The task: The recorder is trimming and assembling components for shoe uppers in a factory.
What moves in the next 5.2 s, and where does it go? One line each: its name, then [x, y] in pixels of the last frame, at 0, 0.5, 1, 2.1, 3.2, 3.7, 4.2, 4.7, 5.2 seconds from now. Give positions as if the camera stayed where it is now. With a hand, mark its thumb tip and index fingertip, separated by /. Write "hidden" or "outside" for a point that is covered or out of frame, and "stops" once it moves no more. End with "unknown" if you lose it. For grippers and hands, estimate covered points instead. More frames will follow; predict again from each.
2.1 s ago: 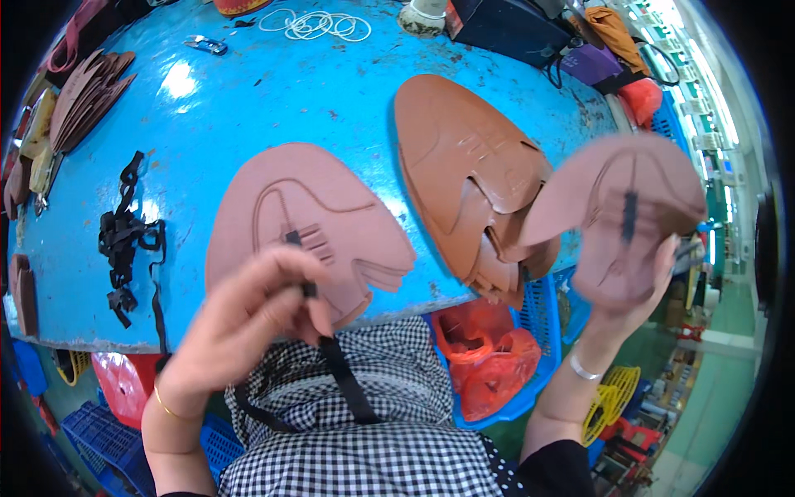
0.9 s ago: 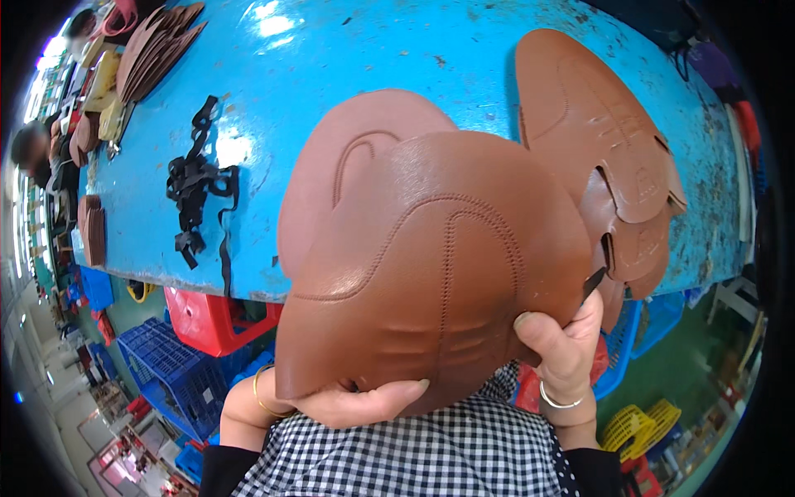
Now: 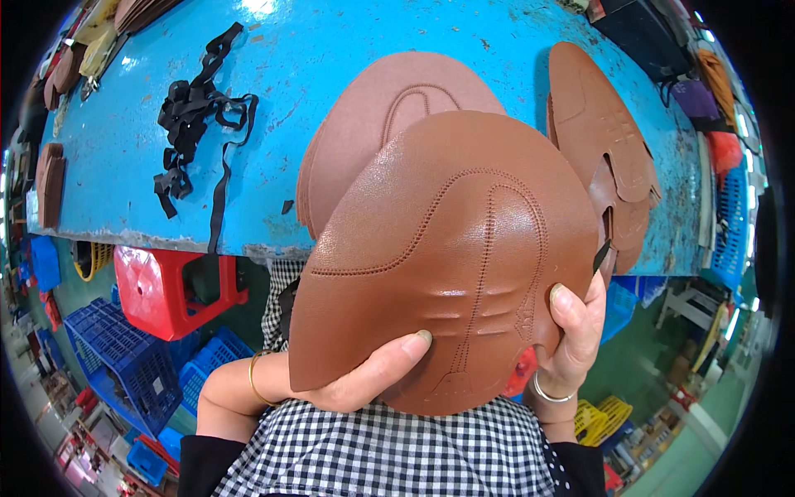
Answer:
brown leather shoe upper: [457, 261] [452, 271] [414, 250] [382, 253] [300, 175] [268, 208] [250, 213] [252, 196] [252, 197]
brown leather shoe upper: [601, 122] [601, 122] [601, 122] [601, 122] [590, 147] [583, 149] [580, 153] [668, 112] [687, 124]
small black thread snips: [601, 257] [610, 290] [545, 237] [515, 257] [600, 233] [595, 273] [601, 283] hidden hidden
black elastic strap: [288, 304] [279, 315] [279, 314] hidden [435, 316] [434, 333] [426, 337] [419, 340] [417, 342]
left hand: [414, 343]/[441, 285] [391, 361]/[428, 313] [398, 358]/[403, 345] [355, 297]/[387, 268] [260, 204]/[280, 168] [220, 245]/[239, 202] [209, 268]/[239, 222] [210, 237]/[227, 194] [201, 234]/[207, 196]
right hand: [559, 295]/[546, 227] [544, 314]/[563, 261] [500, 260]/[505, 215] [463, 274]/[466, 238] [577, 240]/[615, 207] [555, 261]/[588, 220] [559, 275]/[578, 234] [729, 168]/[734, 145] unknown

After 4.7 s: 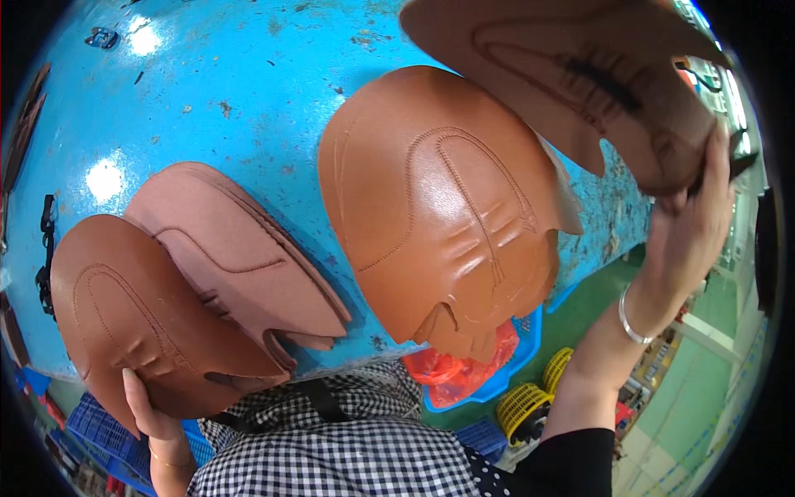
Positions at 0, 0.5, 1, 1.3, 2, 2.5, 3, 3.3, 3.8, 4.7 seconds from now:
brown leather shoe upper: [139, 321] [142, 316] [169, 295] [242, 307] [341, 343] [309, 343] [314, 356] [326, 337] [334, 361] [293, 317]
brown leather shoe upper: [584, 75] [615, 84] [438, 196] stops
small black thread snips: [738, 159] hidden [553, 320] [419, 350] [378, 447] [335, 428] [348, 431] [363, 424] [412, 455] [331, 367]
black elastic strap: [322, 400] [324, 400] [279, 410] [239, 418] [170, 426] [173, 427] [194, 459] [269, 470] [176, 430] [225, 439]
left hand: [124, 372]/[122, 325] [119, 368]/[112, 328] [149, 362]/[155, 302] [254, 441]/[277, 386] [282, 448]/[288, 407] [281, 450]/[282, 422] [210, 447]/[227, 400] [252, 440]/[267, 407] [281, 464]/[279, 427] [219, 374]/[228, 343]
right hand: [690, 148]/[697, 111] [730, 144]/[716, 119] [505, 305]/[510, 295] [366, 408]/[372, 275] [316, 441]/[340, 397] [295, 448]/[298, 388] [303, 449]/[305, 403] [313, 435]/[330, 399] [337, 441]/[379, 422] [296, 388]/[295, 340]

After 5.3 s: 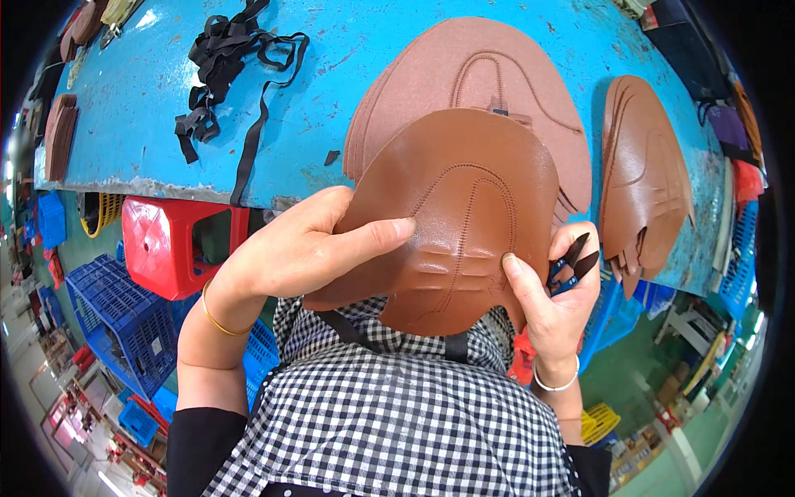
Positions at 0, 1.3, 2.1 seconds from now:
brown leather shoe upper: [453, 221] [634, 190] [634, 190]
small black thread snips: [570, 265] [472, 297] [497, 278]
black elastic strap: [344, 331] [450, 277] [443, 270]
left hand: [404, 233]/[402, 214] [456, 288]/[458, 187] [423, 276]/[409, 274]
right hand: [503, 260]/[552, 254] [450, 305]/[468, 262] [469, 292]/[488, 252]

